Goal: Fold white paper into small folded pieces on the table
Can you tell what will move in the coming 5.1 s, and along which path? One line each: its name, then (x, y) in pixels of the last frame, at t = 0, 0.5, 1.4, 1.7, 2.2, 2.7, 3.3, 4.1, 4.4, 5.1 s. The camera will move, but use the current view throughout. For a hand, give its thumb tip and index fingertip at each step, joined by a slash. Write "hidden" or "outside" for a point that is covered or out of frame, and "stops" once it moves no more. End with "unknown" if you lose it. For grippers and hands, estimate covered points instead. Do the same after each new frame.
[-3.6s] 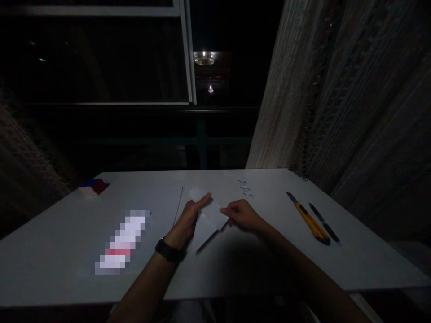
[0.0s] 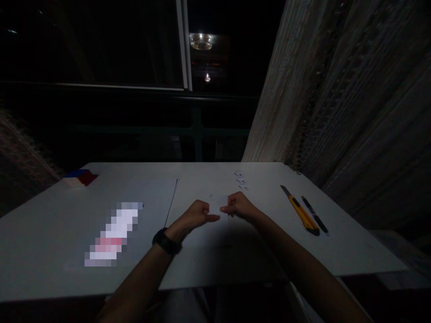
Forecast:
folded white paper: (215, 221) (217, 213) (215, 220) (215, 223) (213, 221) (214, 222) (209, 217) (207, 218) (206, 217) (200, 213)
left hand: (221, 217)/(209, 218) (221, 209)/(213, 217) (223, 218)/(215, 219) (221, 219)/(217, 219) (219, 213)/(219, 212) (220, 214)/(217, 213) (211, 200)/(210, 199) (209, 197)/(207, 197) (208, 196)/(204, 195) (207, 195)/(203, 194)
right hand: (219, 211)/(230, 211) (220, 208)/(226, 209) (220, 206)/(229, 209) (220, 200)/(227, 206) (217, 202)/(224, 208) (216, 200)/(224, 208) (216, 200)/(218, 204) (215, 204)/(214, 206) stops

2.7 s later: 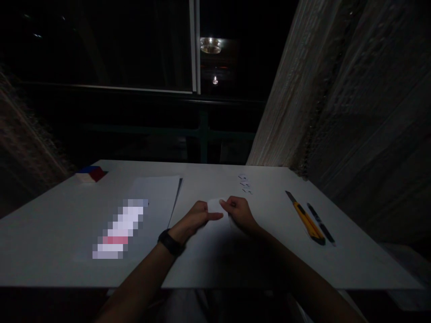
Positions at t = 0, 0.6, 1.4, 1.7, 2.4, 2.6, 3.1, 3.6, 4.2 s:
folded white paper: (216, 223) (212, 219) (210, 219) (208, 219) (204, 214) (206, 214) (207, 213) (210, 213) (217, 220)
left hand: (223, 216)/(220, 215) (215, 202)/(214, 201) (213, 198)/(210, 198) (212, 198)/(208, 196) (210, 197)/(207, 195) (208, 196)/(207, 196) (212, 197)/(211, 205) (213, 202)/(212, 204) (217, 209)/(214, 207)
right hand: (220, 202)/(227, 211) (219, 202)/(221, 206) (218, 206)/(218, 208) (217, 207)/(216, 209) (217, 208)/(217, 209) (220, 207)/(219, 208) (221, 205)/(219, 210) (220, 205)/(221, 210) (225, 206)/(223, 209)

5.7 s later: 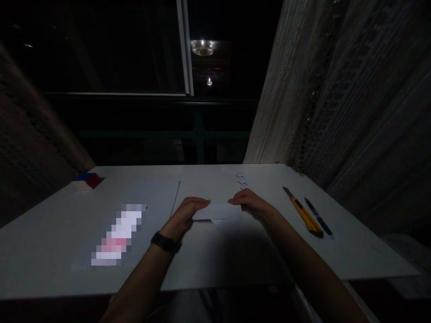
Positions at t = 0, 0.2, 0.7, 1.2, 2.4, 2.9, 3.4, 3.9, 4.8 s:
folded white paper: (218, 213) (219, 218) (220, 226) (210, 210) (203, 210) (204, 208) stops
left hand: (212, 204)/(211, 207) (212, 206)/(212, 204) (210, 199)/(208, 197) (209, 197)/(204, 204) (213, 202)/(212, 208) stops
right hand: (229, 204)/(235, 208) (230, 204)/(237, 209) (223, 208)/(228, 213) (218, 200)/(220, 205) (220, 202)/(229, 212) (222, 196)/(232, 211) (222, 197)/(230, 211) (222, 195)/(230, 211) (220, 200)/(229, 212)

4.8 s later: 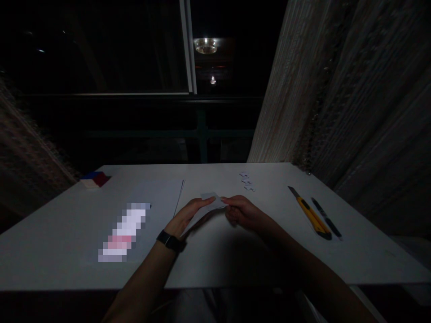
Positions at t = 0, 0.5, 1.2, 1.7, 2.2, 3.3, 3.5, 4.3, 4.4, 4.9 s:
folded white paper: (208, 206) (207, 212) (211, 193) (214, 191) (211, 196) (207, 193) stops
left hand: (216, 198)/(218, 206) (216, 210)/(216, 203) (193, 183)/(211, 194) (205, 188)/(214, 204) (199, 188)/(214, 208) (220, 205)/(220, 215) stops
right hand: (223, 199)/(233, 212) (221, 216)/(229, 224) (225, 197)/(226, 203) (223, 195)/(225, 204) (222, 199)/(222, 209) stops

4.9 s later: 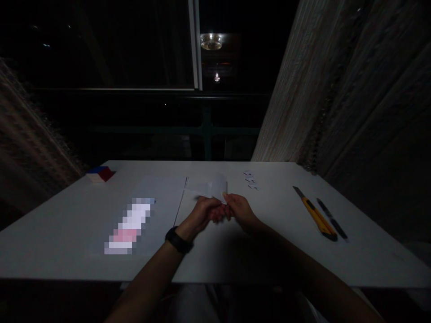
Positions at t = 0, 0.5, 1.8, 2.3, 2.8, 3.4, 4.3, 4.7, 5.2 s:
folded white paper: (212, 188) (214, 188) (220, 186) (223, 188) (222, 188) (228, 182) (225, 187) (224, 185) (224, 190)
left hand: (223, 202)/(226, 211) (226, 197)/(225, 213) (231, 205)/(228, 203) (232, 209)/(229, 206) (228, 202)/(224, 197) (227, 206)/(224, 203) (228, 202)/(227, 207) (228, 204)/(227, 207) (233, 211)/(229, 213)
right hand: (224, 194)/(224, 208) (225, 193)/(226, 206) (231, 190)/(237, 200) (243, 182)/(249, 192) (242, 182)/(245, 192) (250, 177)/(254, 187) (245, 180)/(249, 190) (226, 200)/(233, 205) (247, 184)/(254, 190)

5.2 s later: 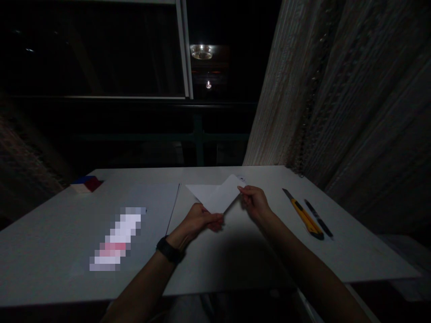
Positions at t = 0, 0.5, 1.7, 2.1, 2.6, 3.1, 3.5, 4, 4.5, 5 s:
folded white paper: (217, 196) (215, 193) (218, 197) (215, 194) (219, 187) (219, 192) (220, 195) (227, 203) (225, 216) (238, 228)
left hand: (225, 217)/(222, 218) (222, 211)/(220, 213) (221, 218)/(219, 221) (222, 214)/(222, 215) (219, 208)/(219, 210) (219, 211)/(218, 214) (217, 214)/(216, 217) (222, 222)/(218, 226) (214, 234)/(207, 240) (237, 228)/(238, 213)
right hand: (238, 189)/(245, 195) (231, 201)/(230, 201) (255, 198)/(251, 199) (222, 201)/(228, 211) (226, 193)/(231, 204) (226, 209)/(224, 208) (240, 204)/(240, 205) (262, 208)/(257, 206) (245, 223)/(245, 204) (238, 219)/(242, 223)

